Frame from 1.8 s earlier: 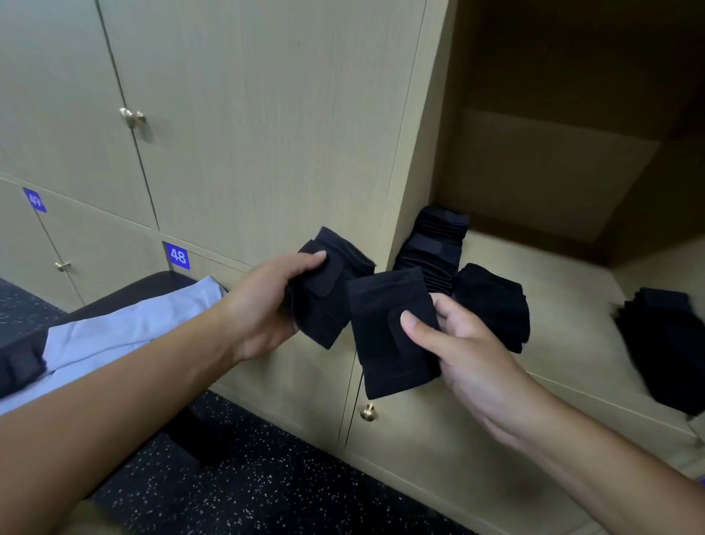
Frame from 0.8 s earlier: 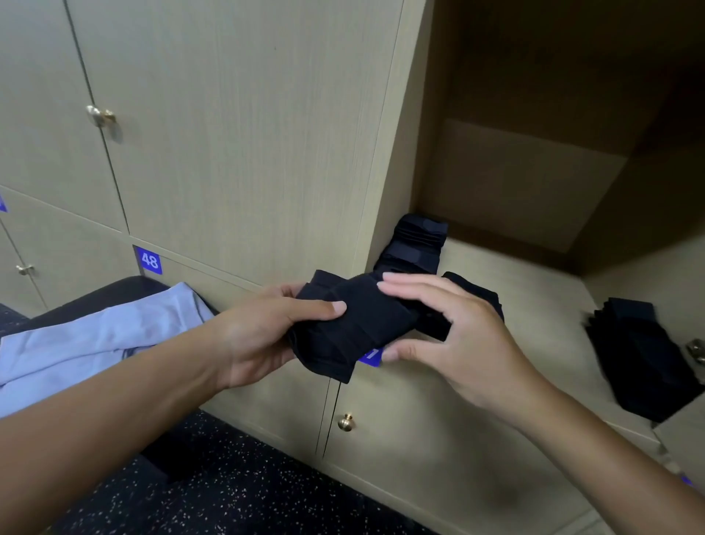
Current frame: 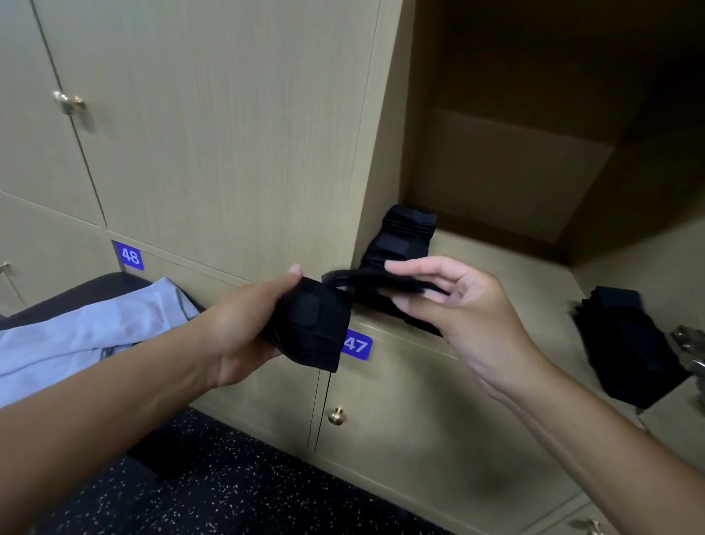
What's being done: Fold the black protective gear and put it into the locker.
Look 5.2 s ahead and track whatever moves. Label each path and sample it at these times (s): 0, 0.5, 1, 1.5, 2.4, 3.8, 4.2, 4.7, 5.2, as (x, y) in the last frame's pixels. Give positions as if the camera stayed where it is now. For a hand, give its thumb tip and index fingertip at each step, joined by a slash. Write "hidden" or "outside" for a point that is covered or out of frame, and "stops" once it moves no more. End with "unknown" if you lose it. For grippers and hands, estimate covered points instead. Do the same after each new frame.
black wrist wrap: (380, 282) (354, 297) (406, 254) (406, 233) (399, 241) stops
black wrist wrap: (312, 323) (294, 309) (324, 325) (351, 339) (330, 312) (451, 204) (414, 196) (415, 201) (414, 206)
left hand: (305, 271)/(328, 295) (329, 290)/(328, 279) (331, 306)/(336, 292) (358, 319)/(363, 302) (338, 284)/(344, 295) (361, 292)/(351, 277) (358, 313)/(352, 312) (346, 341)/(345, 334) (355, 340)/(354, 332)
right hand: (398, 306)/(396, 271) (369, 307)/(390, 252) (421, 244)/(427, 232) (424, 235)/(429, 233) (413, 227)/(412, 250) (464, 211)/(453, 211) (433, 197)/(431, 195) (435, 211)/(433, 202) (438, 218)/(438, 213)

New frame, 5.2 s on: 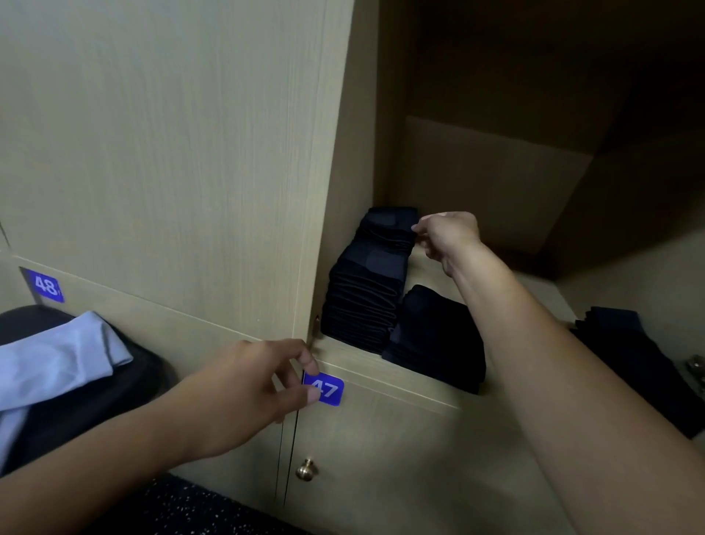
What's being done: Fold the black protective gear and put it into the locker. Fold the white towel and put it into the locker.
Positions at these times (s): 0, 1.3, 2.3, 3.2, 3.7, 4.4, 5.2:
white fabric sleeve: (46, 359) (46, 359) (47, 334) (55, 341) (89, 352) (115, 343) (159, 387)
left hand: (320, 389)/(320, 378) outside (9, 335)/outside outside/(4, 272) (9, 343)/(30, 276) outside/(10, 319) (119, 342)/(133, 313)
right hand: (416, 233)/(417, 227) (151, 418)/(151, 408) (154, 403)/(154, 404) (63, 356)/(66, 370) (140, 323)/(128, 323) (243, 258)/(162, 290) (220, 310)/(230, 286)

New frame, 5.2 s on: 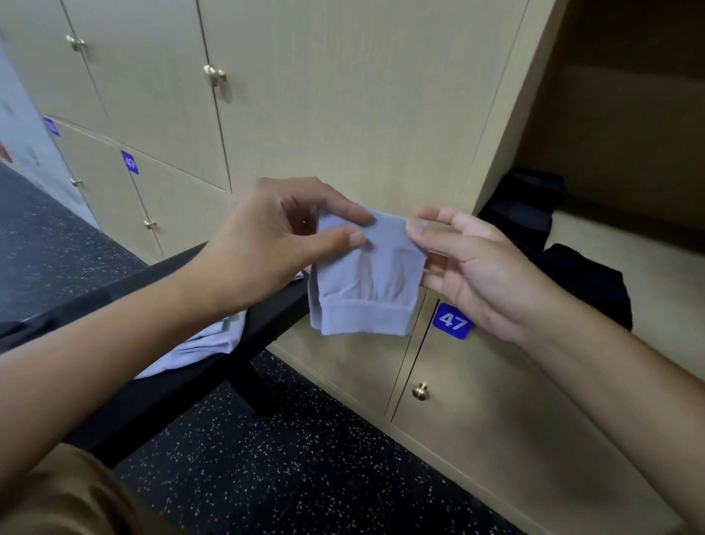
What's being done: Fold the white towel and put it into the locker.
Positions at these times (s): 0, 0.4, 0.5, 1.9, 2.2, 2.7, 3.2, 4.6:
white fabric sleeve: (369, 276) (458, 274) (484, 276) (666, 332) (663, 337) outside stops
white fabric sleeve: (262, 269) (262, 269) (262, 269) (262, 269) (262, 269) (262, 269) (263, 263) (366, 319)
left hand: (357, 238)/(362, 222) (461, 276)/(427, 215) (477, 279)/(457, 235) (544, 362)/(543, 347) (528, 353)/(526, 339) (445, 306)/(437, 294) (300, 293)/(294, 280) (375, 287)/(362, 261)
right hand: (408, 231)/(408, 217) (487, 243)/(485, 232) (520, 239)/(515, 230) (680, 320)/outside (660, 318)/(668, 319) (553, 268)/(564, 292) (384, 294)/(392, 300) (387, 291)/(386, 284)

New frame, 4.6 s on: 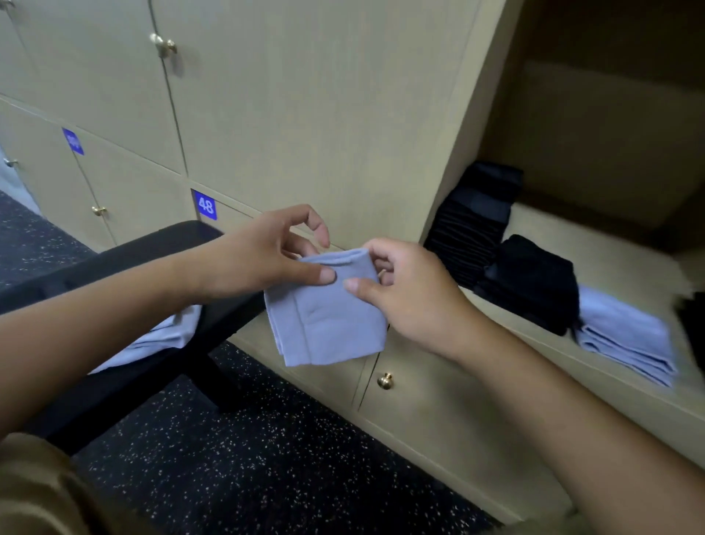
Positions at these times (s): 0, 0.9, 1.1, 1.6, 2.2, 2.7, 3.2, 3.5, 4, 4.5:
white fabric sleeve: (326, 309) (530, 313) (568, 319) (658, 319) (667, 312) (638, 319) (621, 319) (661, 329) stops
white fabric sleeve: (160, 331) (160, 331) (160, 331) (160, 331) (160, 331) (160, 331) (160, 331) (160, 331) (160, 331) (120, 325)
left hand: (335, 276)/(322, 249) (487, 300)/(471, 273) (494, 302)/(482, 292) (539, 307)/(531, 270) (505, 367)/(505, 353) (498, 378)/(502, 364) (473, 371)/(477, 359) (413, 339)/(418, 328) (314, 280)/(314, 270) (168, 317)/(166, 285)
right hand: (348, 280)/(347, 272) (532, 287)/(533, 297) (562, 287)/(564, 274) (638, 274)/(658, 267) (694, 282)/(694, 278) (636, 286)/(663, 262) (602, 292)/(607, 272) (617, 241)/(611, 234) (451, 228)/(445, 223) (274, 292)/(275, 272)

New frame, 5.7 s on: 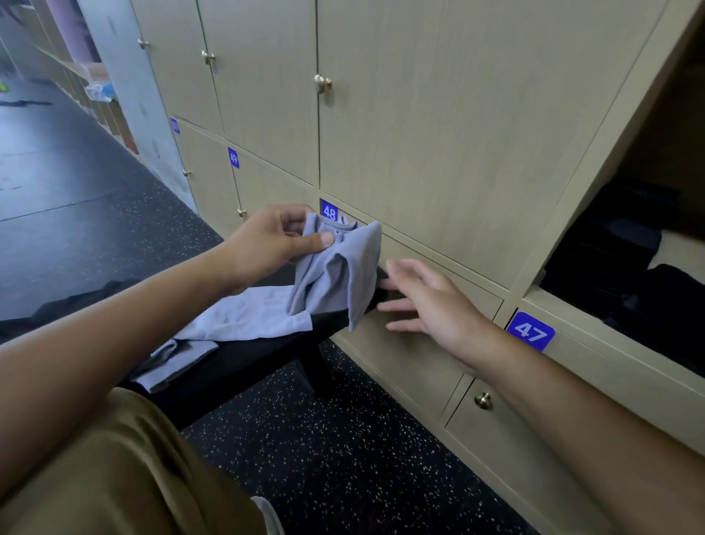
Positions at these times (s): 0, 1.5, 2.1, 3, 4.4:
white fabric sleeve: (336, 270) (522, 279) (577, 286) (562, 265) (553, 310)
white fabric sleeve: (312, 276) (508, 232) (535, 234) (479, 250) (504, 312)
left hand: (331, 240)/(329, 241) (507, 246)/(506, 214) (523, 255)/(546, 270) (506, 226)/(517, 243) (515, 259)/(513, 295)
right hand: (386, 261)/(378, 266) (528, 289)/(526, 251) (593, 274)/(585, 250) (517, 329)/(524, 282) (541, 291)/(536, 301)

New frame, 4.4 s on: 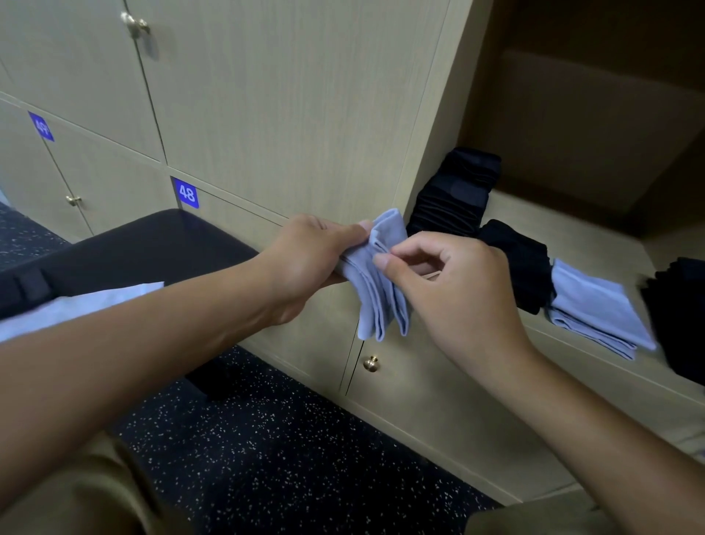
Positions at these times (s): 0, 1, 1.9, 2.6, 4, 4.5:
white fabric sleeve: (386, 276) (448, 252) (638, 270) (594, 278) (663, 282) (663, 282)
white fabric sleeve: (363, 281) (407, 222) (482, 286) (468, 303) (479, 296) (478, 309)
left hand: (367, 227)/(371, 263) (408, 236)/(425, 251) (472, 265)/(488, 255) (465, 275)/(476, 269) (464, 280)/(490, 212) (483, 265)/(477, 274)
right hand: (387, 256)/(384, 266) (472, 244)/(461, 249) (667, 255)/(664, 248) (613, 272)/(627, 264) (519, 257)/(509, 242) (518, 261)/(501, 288)

